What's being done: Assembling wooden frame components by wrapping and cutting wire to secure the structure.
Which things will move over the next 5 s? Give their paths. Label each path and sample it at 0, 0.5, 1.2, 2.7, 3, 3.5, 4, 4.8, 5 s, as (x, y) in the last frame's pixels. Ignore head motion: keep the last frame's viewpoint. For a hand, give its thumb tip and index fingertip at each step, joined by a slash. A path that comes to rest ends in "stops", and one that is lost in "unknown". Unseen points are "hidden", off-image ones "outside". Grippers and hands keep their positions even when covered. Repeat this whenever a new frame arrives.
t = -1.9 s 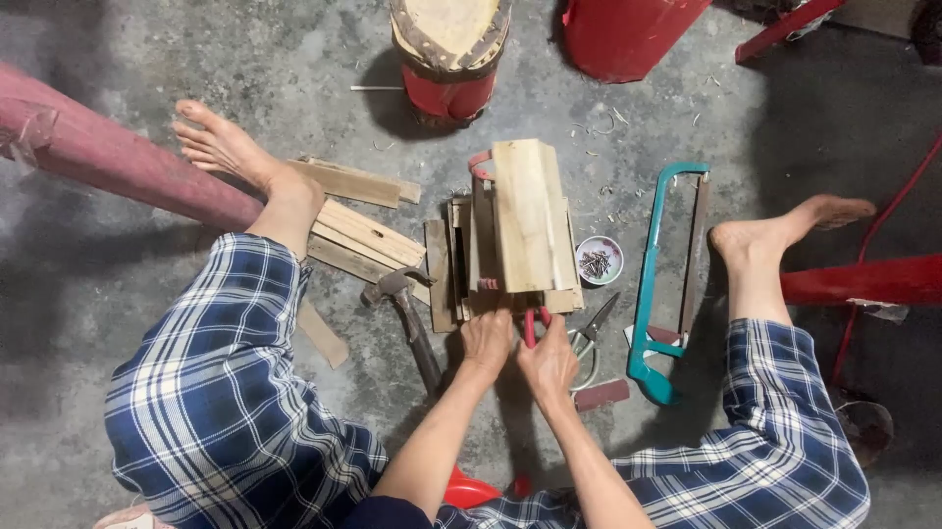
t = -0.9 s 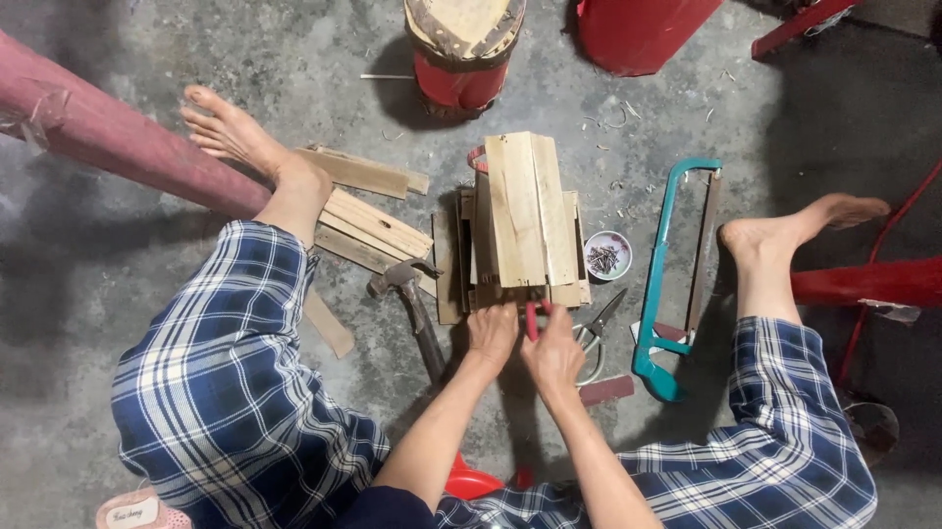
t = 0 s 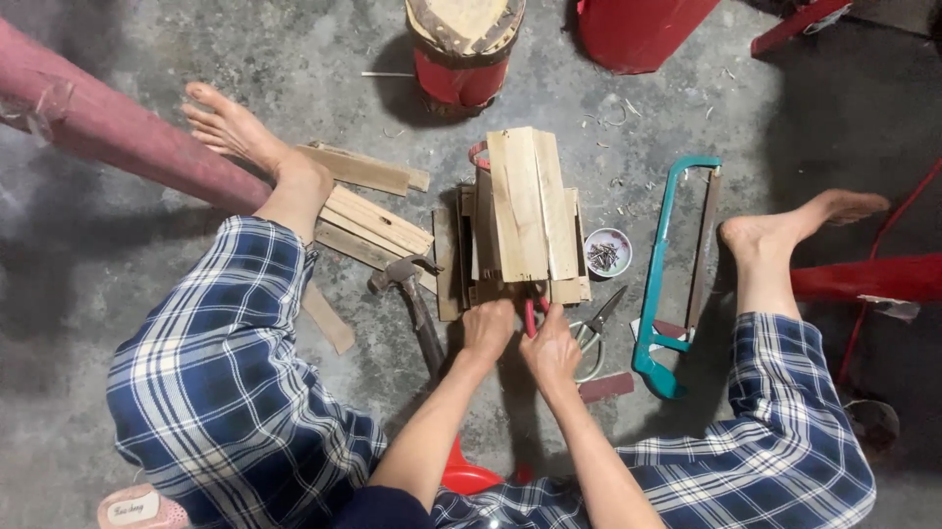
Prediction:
wooden slat frame with two wrapped hoops: (523, 210) (502, 214) (535, 206) (536, 204) (535, 214) (534, 225) (524, 240) (538, 265) (538, 235)
red-handled pliers: (534, 306) (530, 306) (541, 304) (525, 354) (525, 374) stops
left hand: (507, 309)/(502, 320) (477, 292)/(473, 285) (494, 283)/(479, 259) (501, 279)/(477, 256) (486, 286)/(488, 255) (494, 203)/(483, 218) (470, 166)/(489, 175) (442, 154)/(495, 174) (429, 160)/(449, 152)
right hand: (530, 334)/(545, 319) (531, 334)/(545, 318) (536, 324)/(552, 303) (529, 392)/(547, 369) (551, 354)/(562, 342) (563, 302)/(560, 284) (552, 312)/(550, 291) (573, 295)/(580, 283) (598, 289)/(599, 286)

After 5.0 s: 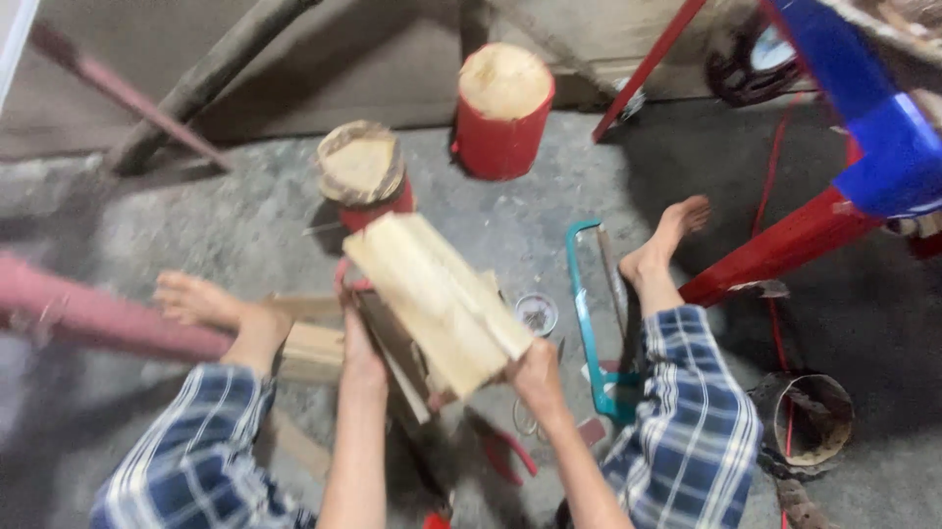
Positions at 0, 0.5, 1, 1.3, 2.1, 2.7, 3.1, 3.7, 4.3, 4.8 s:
left hand: (327, 275)/(349, 266) (368, 313)/(406, 317) (413, 360)/(436, 363) (371, 325)/(375, 317) (419, 323)/(422, 329) (426, 328)/(424, 323) (405, 313)/(406, 316) (372, 311)/(382, 311) (402, 335)/(407, 332) (411, 358)/(417, 366)
right hand: (500, 342)/(501, 340) (492, 318)/(474, 316) (463, 300)/(456, 299) (480, 292)/(473, 295) (502, 283)/(488, 278) (510, 362)/(510, 361) (479, 388)/(474, 387) (489, 399)/(483, 399) (471, 363)/(473, 345) (447, 356)/(438, 359)

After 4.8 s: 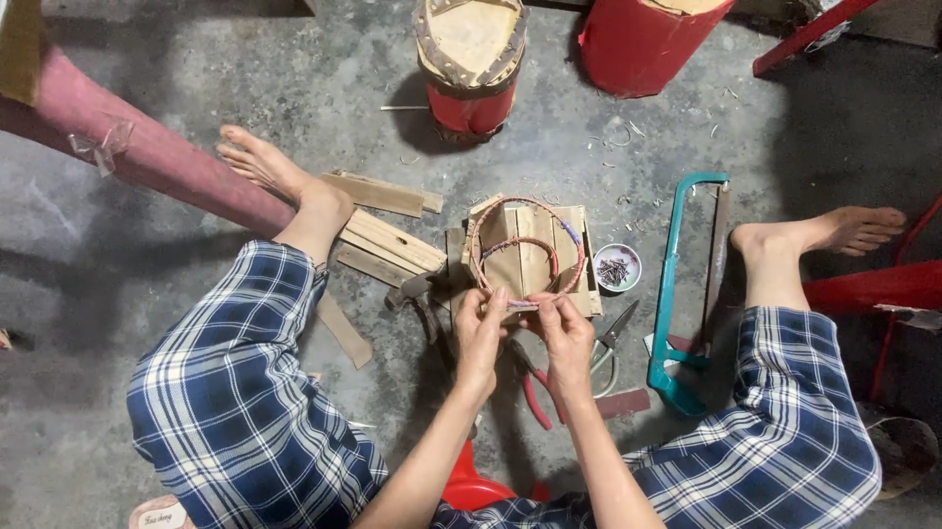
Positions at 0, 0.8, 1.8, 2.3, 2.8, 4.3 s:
wooden slat frame with two wrapped hoops: (523, 257) (557, 230) (476, 206) (474, 207) (476, 194) (525, 211)
red-handled pliers: (534, 382) (534, 382) (518, 365) (541, 358) (564, 344) (554, 332)
left hand: (503, 289)/(502, 297) (533, 310)/(516, 292) (498, 284)/(493, 259) (489, 274)/(482, 253) (475, 272)/(494, 294) (498, 288)/(510, 301)
right hand: (543, 297)/(530, 296) (555, 314)/(548, 315) (515, 376)/(534, 362) (520, 382)/(520, 367) (564, 391)/(543, 362) (583, 356)/(585, 334)

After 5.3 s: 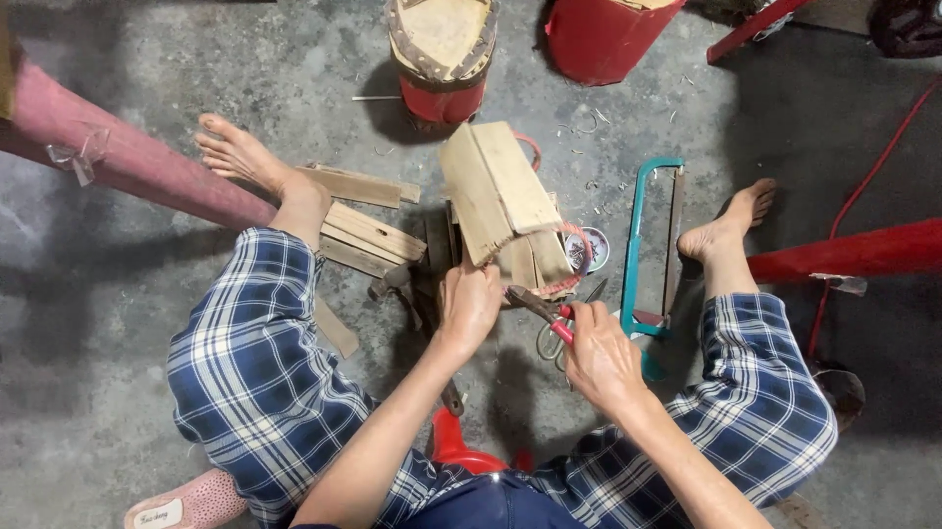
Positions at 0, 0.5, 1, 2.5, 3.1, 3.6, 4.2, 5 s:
wooden slat frame with two wrapped hoops: (508, 209) (520, 208) (520, 207) (477, 227) (477, 235) (453, 262) (480, 273) (429, 258)
red-handled pliers: (548, 313) (546, 316) (546, 315) (534, 263) (536, 268) (528, 272) (574, 272) (526, 282)
left hand: (498, 269)/(500, 289) (501, 267)/(505, 277) (499, 264)/(504, 275) (478, 261)/(484, 245) (479, 272)/(503, 258) (492, 273)/(504, 242) (500, 237)/(496, 227) (492, 238)/(483, 238)
right hand: (572, 342)/(571, 308) (573, 345)/(571, 306) (567, 341)/(568, 324) (498, 272)/(512, 272) (505, 277)/(511, 277) (508, 299)/(515, 293) (547, 281)/(544, 276) (540, 308)/(558, 262)

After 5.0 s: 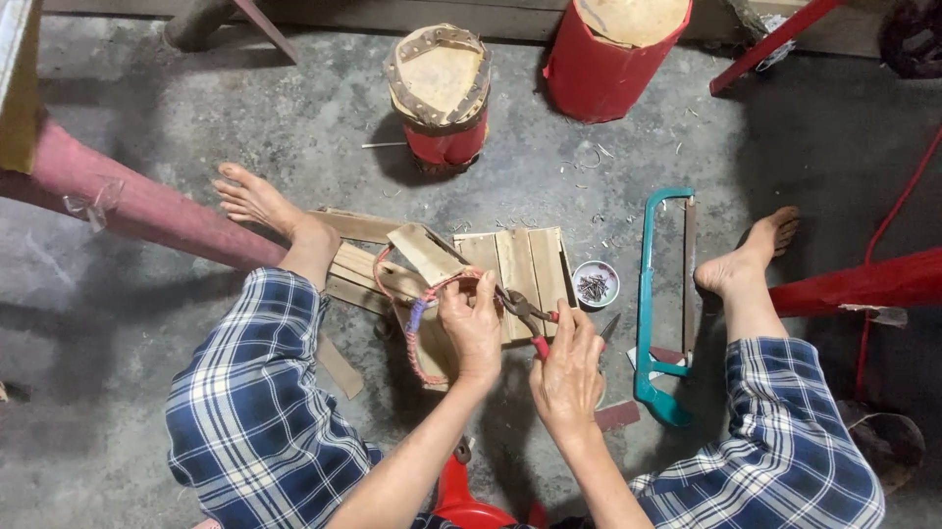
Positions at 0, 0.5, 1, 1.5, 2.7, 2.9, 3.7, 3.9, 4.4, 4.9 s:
wooden slat frame with two wrapped hoops: (430, 298) (422, 305) (430, 306) (444, 305) (473, 297) (471, 298) (485, 308) (463, 315) (439, 299) (428, 309)
red-handled pliers: (531, 320) (536, 323) (533, 332) (543, 328) (557, 360) (552, 361) (550, 485) (544, 494) (566, 303) (540, 299)
left hand: (493, 276)/(484, 276) (505, 280)/(493, 280) (498, 281)/(491, 281) (508, 277)/(501, 278) (519, 313)/(530, 323) (521, 311)/(530, 321) (466, 278)/(476, 288) (457, 273)/(477, 282) (465, 270)/(483, 289) (474, 271)/(484, 281)
right hand: (546, 347)/(564, 299) (541, 344)/(556, 328) (536, 350)/(544, 348) (548, 347)/(552, 341) (553, 359)/(561, 335) (551, 367)/(552, 340) (528, 459)/(520, 451) (792, 211)/(791, 241) (556, 322)/(543, 300) (564, 322)/(556, 261)

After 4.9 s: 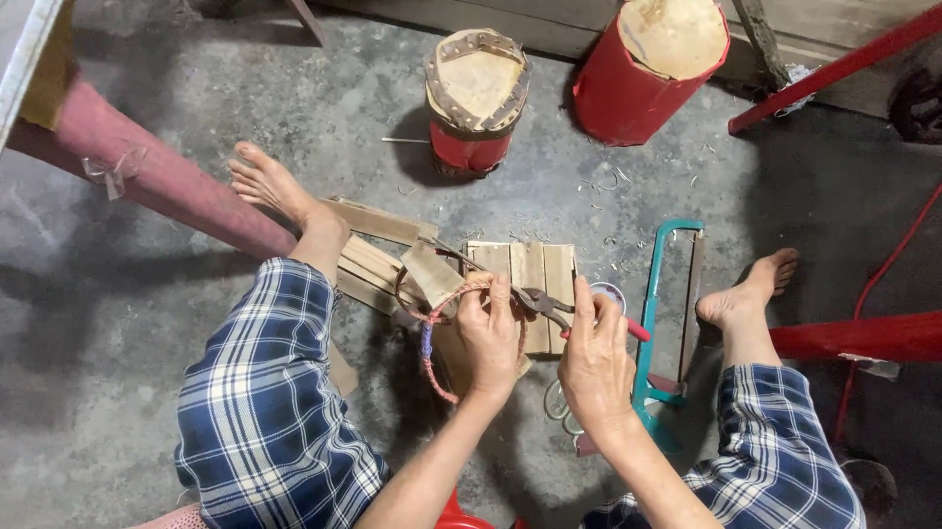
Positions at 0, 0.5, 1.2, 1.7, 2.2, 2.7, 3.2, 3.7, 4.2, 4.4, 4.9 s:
wooden slat frame with two wrapped hoops: (449, 309) (437, 305) (434, 301) (438, 303) (445, 313) (440, 311) (445, 318) (448, 322) (464, 308) (472, 299) (516, 268)
red-handled pliers: (559, 312) (555, 320) (547, 336) (550, 330) (566, 318) (549, 315) (545, 325) (546, 332) (560, 330) (562, 344) (529, 503)
left hand: (500, 276)/(507, 287) (522, 288)/(519, 298) (520, 298)/(517, 313) (521, 289)/(513, 315) (497, 278)/(500, 284) (504, 281)/(502, 286) (515, 285)/(516, 307) (514, 296)/(520, 319) (523, 292)/(525, 303) (537, 303)/(534, 308) (503, 279)/(509, 276)
right hand: (580, 337)/(582, 275) (562, 336)/(578, 318) (564, 362)/(566, 354) (574, 353)/(567, 330) (575, 353)/(574, 292) (569, 345)/(568, 290) (558, 342)/(560, 330) (552, 353)/(558, 350) (576, 349)/(570, 312) (577, 373)/(583, 306) (524, 514)/(507, 499)

